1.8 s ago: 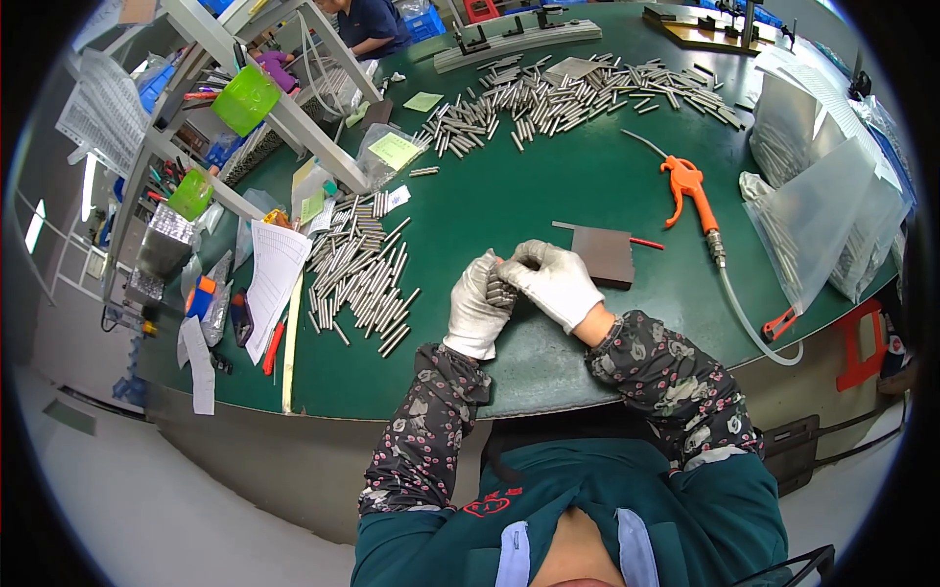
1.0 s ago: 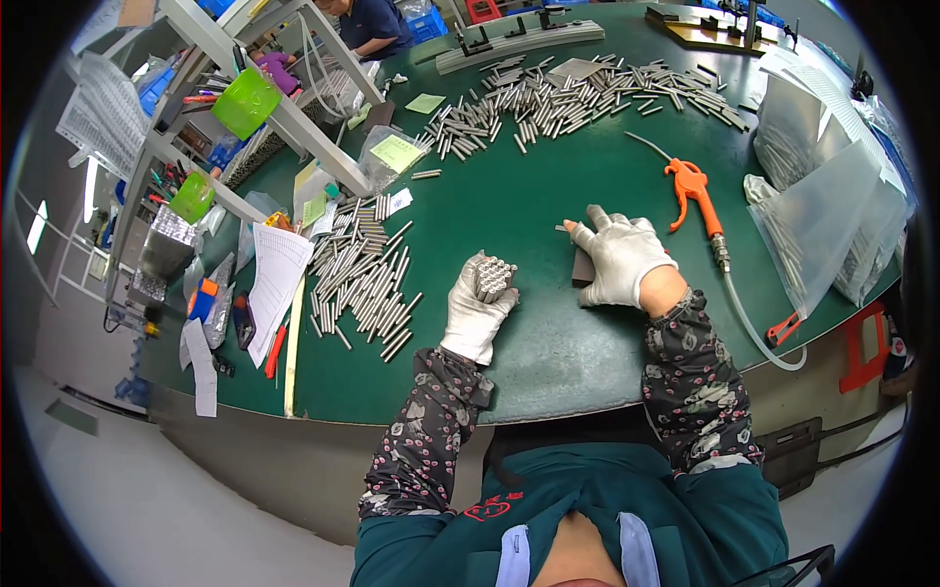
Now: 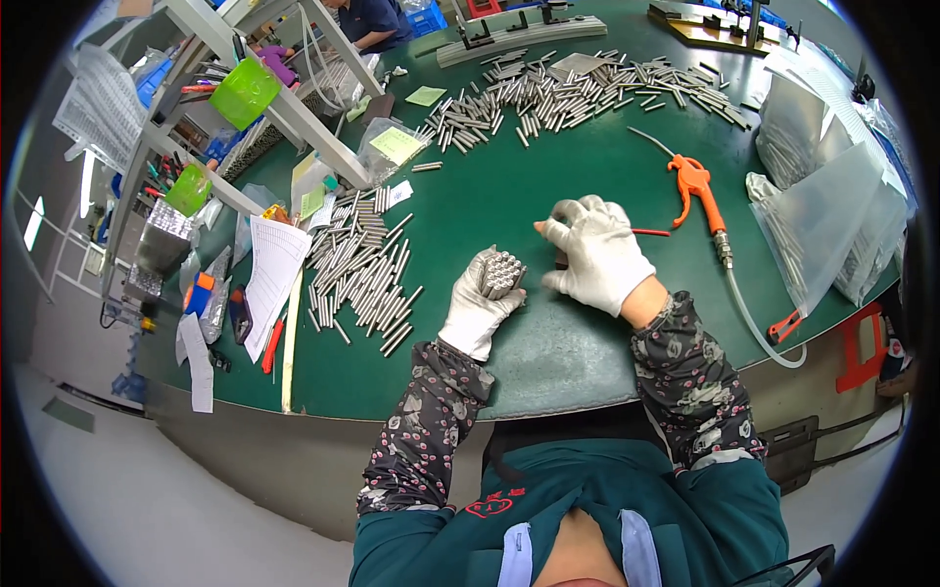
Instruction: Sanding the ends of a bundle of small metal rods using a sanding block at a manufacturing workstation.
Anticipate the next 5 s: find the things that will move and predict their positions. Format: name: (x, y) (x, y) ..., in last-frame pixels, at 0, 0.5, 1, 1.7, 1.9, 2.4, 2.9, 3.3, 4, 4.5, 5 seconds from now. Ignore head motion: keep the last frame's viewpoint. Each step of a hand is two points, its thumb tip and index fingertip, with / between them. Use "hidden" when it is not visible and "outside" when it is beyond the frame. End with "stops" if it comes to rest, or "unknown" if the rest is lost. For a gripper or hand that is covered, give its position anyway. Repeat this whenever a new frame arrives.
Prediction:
brown sanding block: (573, 247) (595, 239) (595, 239) (595, 239) (595, 239) (595, 239) (582, 240) (523, 227) (542, 207) (529, 224) (563, 212)
left hand: (524, 297)/(502, 247) (539, 303)/(520, 259) (543, 294)/(516, 234) (539, 294)/(497, 221) (538, 292)/(494, 220) (539, 287)/(488, 217) (537, 289)/(493, 218) (525, 253)/(500, 220) (542, 292)/(495, 218) (536, 278)/(500, 223) (540, 299)/(496, 219)
right hand: (553, 277)/(548, 229) (524, 289)/(524, 261) (522, 285)/(519, 256) (526, 279)/(521, 250) (531, 273)/(526, 251) (534, 267)/(528, 249) (593, 273)/(578, 229) (543, 270)/(523, 240) (552, 255)/(535, 224) (545, 273)/(525, 238) (572, 245)/(563, 211)

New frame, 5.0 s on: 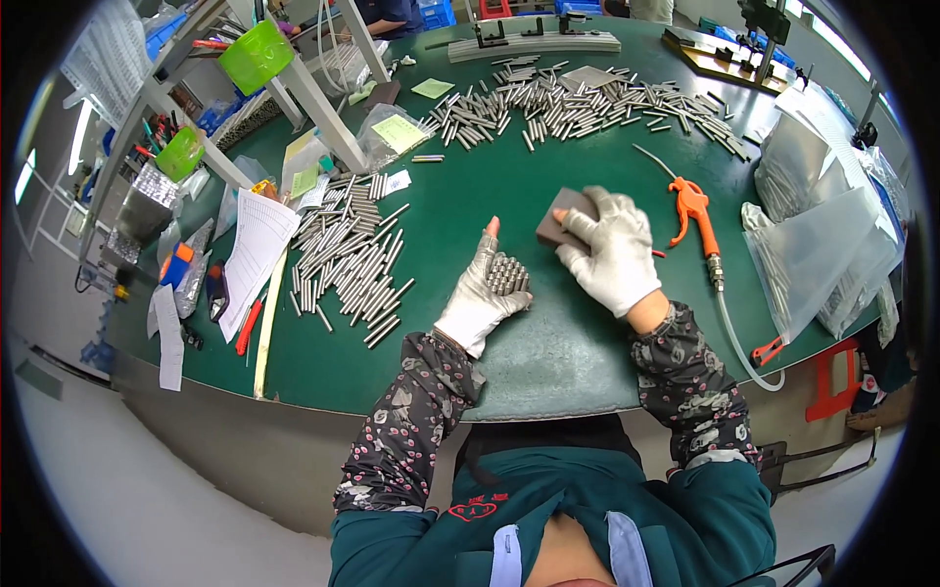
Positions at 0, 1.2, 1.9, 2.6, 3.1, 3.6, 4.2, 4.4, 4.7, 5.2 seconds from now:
brown sanding block: (567, 220) (559, 215) (555, 210) (561, 246) (524, 271) (530, 259) (577, 218) (578, 248) (593, 244) (593, 244)
left hand: (531, 304)/(494, 220) (537, 285)/(503, 221) (538, 300)/(491, 217) (552, 301)/(522, 215) (535, 292)/(505, 207) (546, 287)/(514, 218) (542, 302)/(509, 215) (545, 307)/(513, 216) (540, 319)/(505, 224) (528, 314)/(512, 253)
right hand: (569, 253)/(564, 219) (549, 265)/(540, 231) (542, 257)/(535, 225) (563, 276)/(557, 241) (547, 291)/(539, 255) (551, 273)/(540, 242) (574, 251)/(572, 225) (561, 278)/(556, 235) (522, 301)/(517, 266) (516, 296)/(513, 263)

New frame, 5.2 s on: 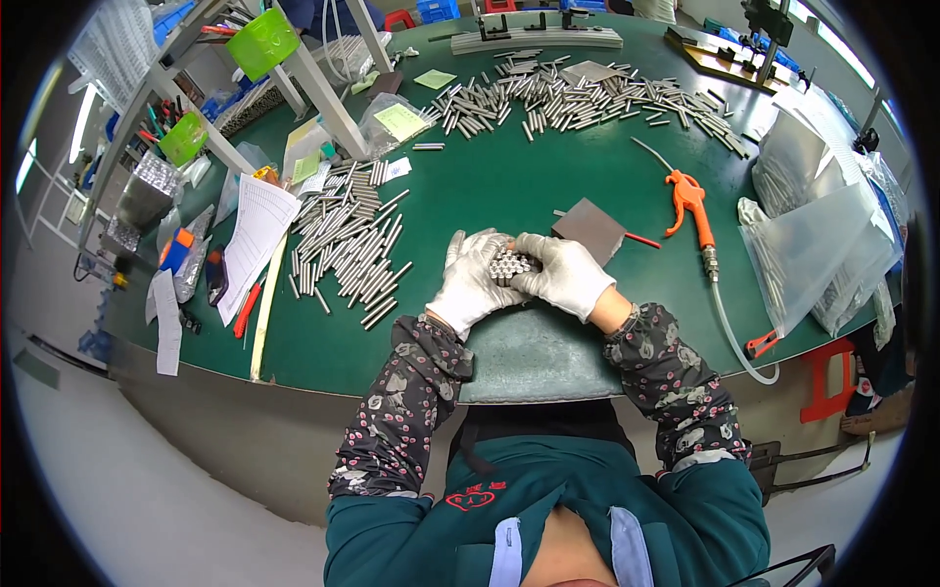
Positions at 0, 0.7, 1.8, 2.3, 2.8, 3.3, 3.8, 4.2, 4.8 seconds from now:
brown sanding block: (590, 230) (590, 230) (590, 230) (575, 228) (538, 214) (548, 204) (562, 208) (580, 229) (580, 229)
left hand: (524, 301)/(509, 240) (529, 308)/(517, 246) (530, 291)/(518, 248) (525, 282)/(520, 259) (528, 285)/(513, 243) (524, 285)/(509, 230) (522, 286)/(512, 245) stops
right hand: (512, 281)/(511, 249) (508, 280)/(515, 247) (506, 277)/(513, 243) (566, 247)/(577, 194) (535, 259)/(523, 227) (534, 245)/(525, 215) (560, 232)/(561, 210) (523, 282)/(522, 249) (510, 269)/(510, 247)

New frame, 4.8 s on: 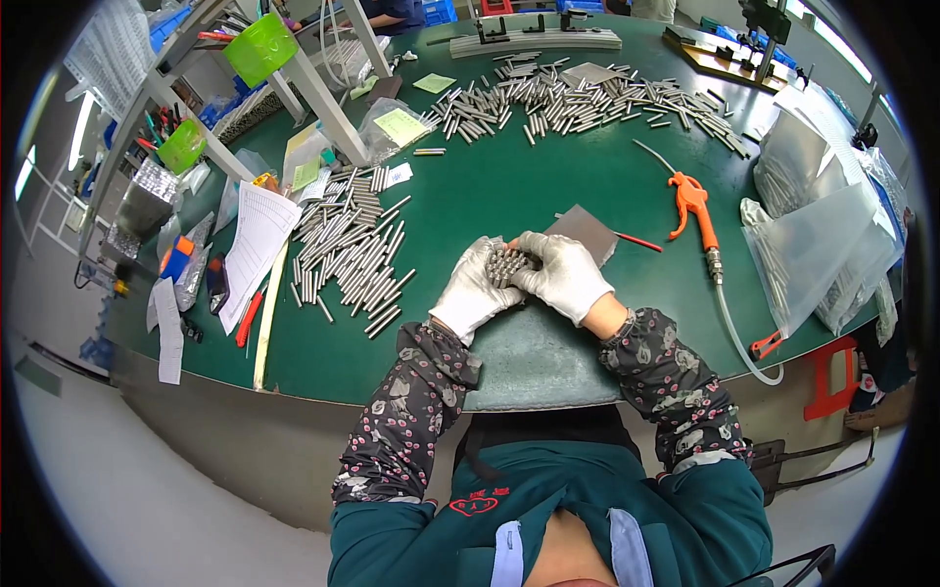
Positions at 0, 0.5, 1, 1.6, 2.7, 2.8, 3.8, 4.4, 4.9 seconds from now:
brown sanding block: (583, 235) (583, 235) (564, 221) (531, 235) (590, 240) (590, 240) (590, 240) (590, 240) (570, 238)
left hand: (524, 295)/(512, 251) (526, 289)/(514, 253) (521, 291)/(508, 252) (527, 292)/(514, 254) (526, 302)/(514, 253) (526, 304)/(519, 254) (523, 313)/(519, 233) (526, 305)/(511, 225) (525, 301)/(511, 221)
right hand: (515, 275)/(514, 252) (521, 270)/(520, 239) (559, 259)/(549, 225) (545, 263)/(525, 245) (527, 288)/(527, 256) (525, 287)/(525, 259) (512, 284)/(515, 265) (520, 285)/(517, 264) (569, 265)/(566, 224)

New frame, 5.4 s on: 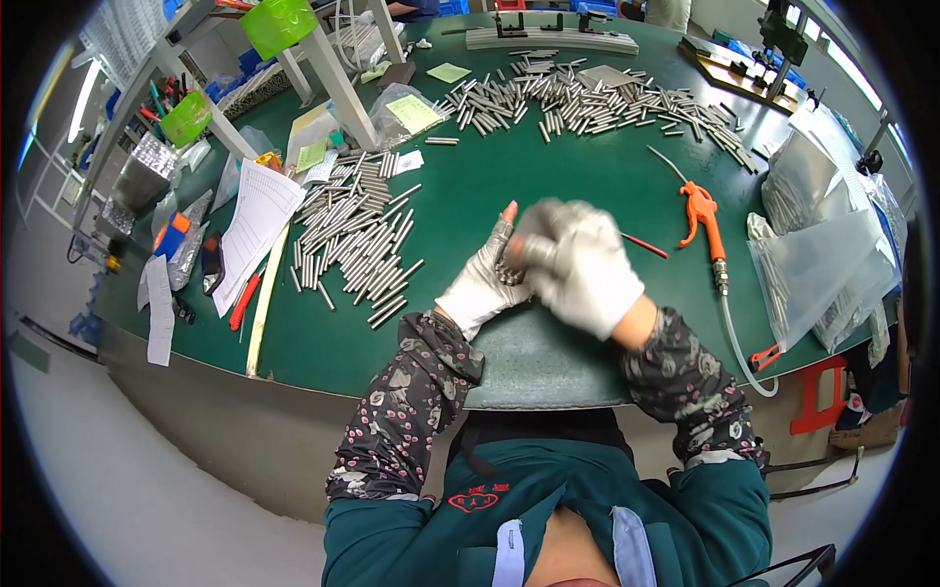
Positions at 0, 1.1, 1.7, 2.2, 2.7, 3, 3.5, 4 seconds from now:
brown sanding block: (536, 232) (522, 254) (583, 205) (614, 237) stops
left hand: (536, 261)/(543, 230) (530, 274)/(514, 207) (539, 298)/(509, 206) (536, 296)/(509, 204) (539, 293)/(500, 202) (531, 300)/(495, 210) (532, 297)/(535, 251) (532, 296)/(534, 261)
right hand: (535, 276)/(523, 253) (535, 279)/(523, 258) (564, 239)/(563, 223) (528, 255)/(521, 248) (523, 241)/(524, 228) (509, 245)/(511, 229) (548, 228)/(547, 217) (636, 228)/(642, 225)

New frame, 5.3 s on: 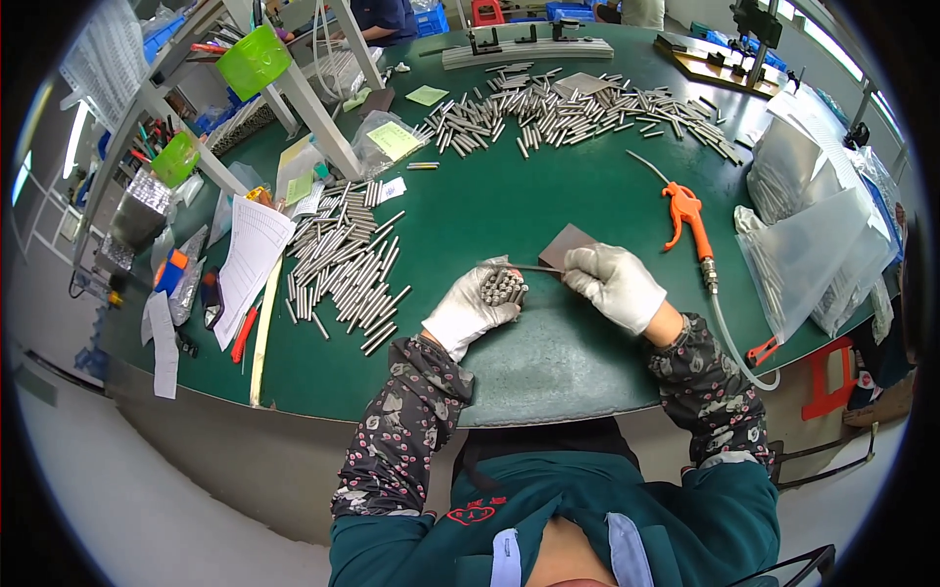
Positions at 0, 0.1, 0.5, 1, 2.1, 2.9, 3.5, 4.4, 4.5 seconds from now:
thin metal file with red handle: (555, 271) (555, 267) (542, 262) (556, 255) (549, 289) (516, 273) (617, 222) (630, 242) (630, 242)
right hand: (570, 274)/(568, 261) (565, 271)/(562, 262) (543, 261)/(555, 257) (559, 253)/(564, 249) (581, 310)/(543, 284) (559, 300)/(521, 268) (616, 236)/(619, 229) (500, 263)/(512, 255) (523, 245)/(528, 239)

